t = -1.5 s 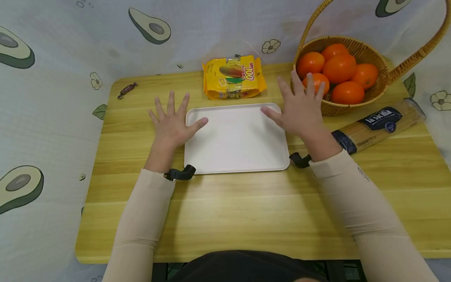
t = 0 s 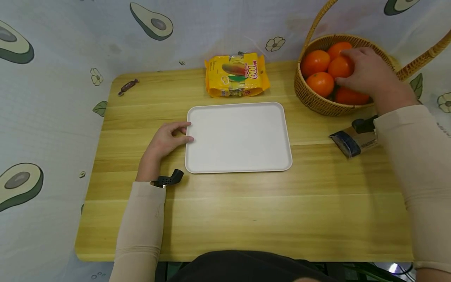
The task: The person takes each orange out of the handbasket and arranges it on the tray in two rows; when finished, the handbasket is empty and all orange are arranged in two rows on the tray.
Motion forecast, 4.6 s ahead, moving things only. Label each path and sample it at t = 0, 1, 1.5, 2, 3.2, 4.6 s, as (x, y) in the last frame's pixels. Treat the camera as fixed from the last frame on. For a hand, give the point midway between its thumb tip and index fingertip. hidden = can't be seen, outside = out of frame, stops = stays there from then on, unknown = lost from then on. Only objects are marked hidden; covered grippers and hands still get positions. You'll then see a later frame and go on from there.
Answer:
orange: (341, 67) (331, 63) (276, 102) (218, 120) (196, 112) (196, 113)
right hand: (351, 62) (342, 60) (285, 101) (226, 120) (204, 111) (238, 95)

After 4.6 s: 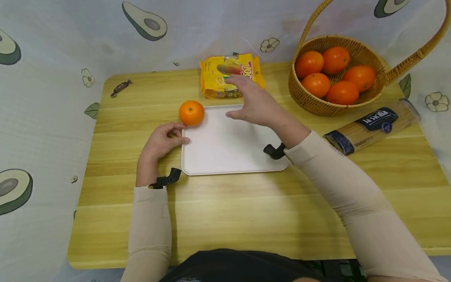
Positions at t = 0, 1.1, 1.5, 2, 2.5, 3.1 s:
orange: (316, 85) (316, 85) (316, 84) (316, 84) (318, 80) (323, 64)
right hand: (234, 96) (328, 73) (325, 76) (324, 79) (326, 74) (330, 59)

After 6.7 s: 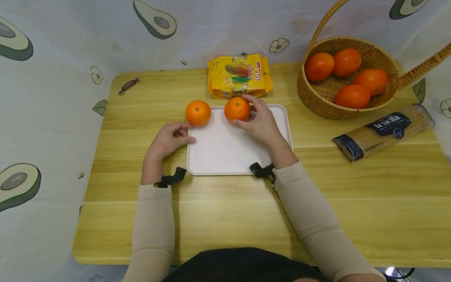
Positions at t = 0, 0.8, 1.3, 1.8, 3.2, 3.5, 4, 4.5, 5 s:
orange: (352, 97) (352, 97) (352, 97) (352, 97) (351, 95) (351, 95) (354, 84) (340, 71) (311, 87)
right hand: (245, 108) (257, 100) (300, 85) (360, 80) (359, 92) (358, 93) (360, 80) (349, 65) (317, 82)

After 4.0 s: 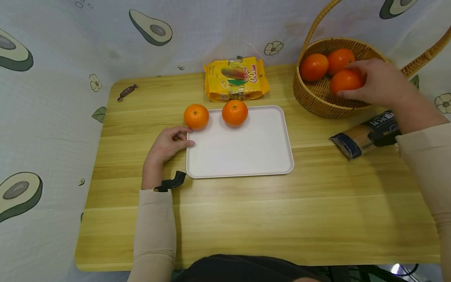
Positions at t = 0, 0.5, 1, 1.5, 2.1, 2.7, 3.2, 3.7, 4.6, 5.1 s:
orange: (347, 83) (332, 70) (305, 86) (282, 101) (278, 99) (278, 107) (275, 110) stops
right hand: (353, 79) (342, 65) (311, 82) (289, 93) (288, 95) (287, 104) (286, 110) (285, 110) (285, 110) (288, 103)

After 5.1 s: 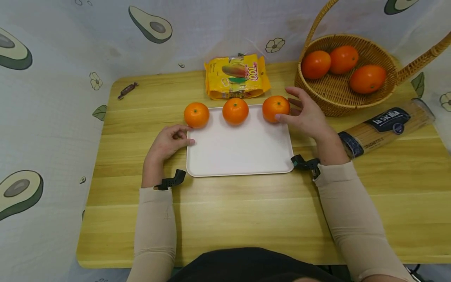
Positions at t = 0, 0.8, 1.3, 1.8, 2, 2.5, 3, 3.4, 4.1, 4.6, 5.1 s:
orange: (368, 79) (368, 79) (368, 79) (364, 78) (362, 79) (361, 79) (360, 79) (360, 79) (367, 63) (347, 66) (289, 117)
right hand: (289, 101) (338, 85) (384, 70) (367, 73) (366, 74) (368, 75) (369, 78) (370, 77) (377, 58) (357, 62) (293, 117)

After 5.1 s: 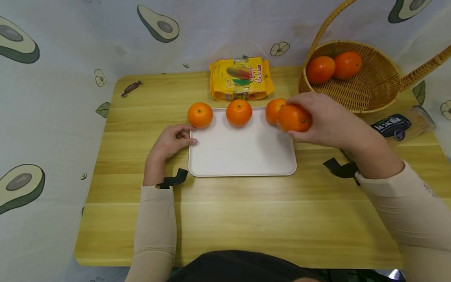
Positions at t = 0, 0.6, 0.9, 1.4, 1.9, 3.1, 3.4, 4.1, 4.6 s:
orange: (295, 119) (230, 149) (213, 146) (206, 152) (202, 161) stops
right hand: (297, 119) (233, 149) (217, 146) (209, 151) (204, 160) (201, 160) (202, 157) (265, 108) (343, 72)

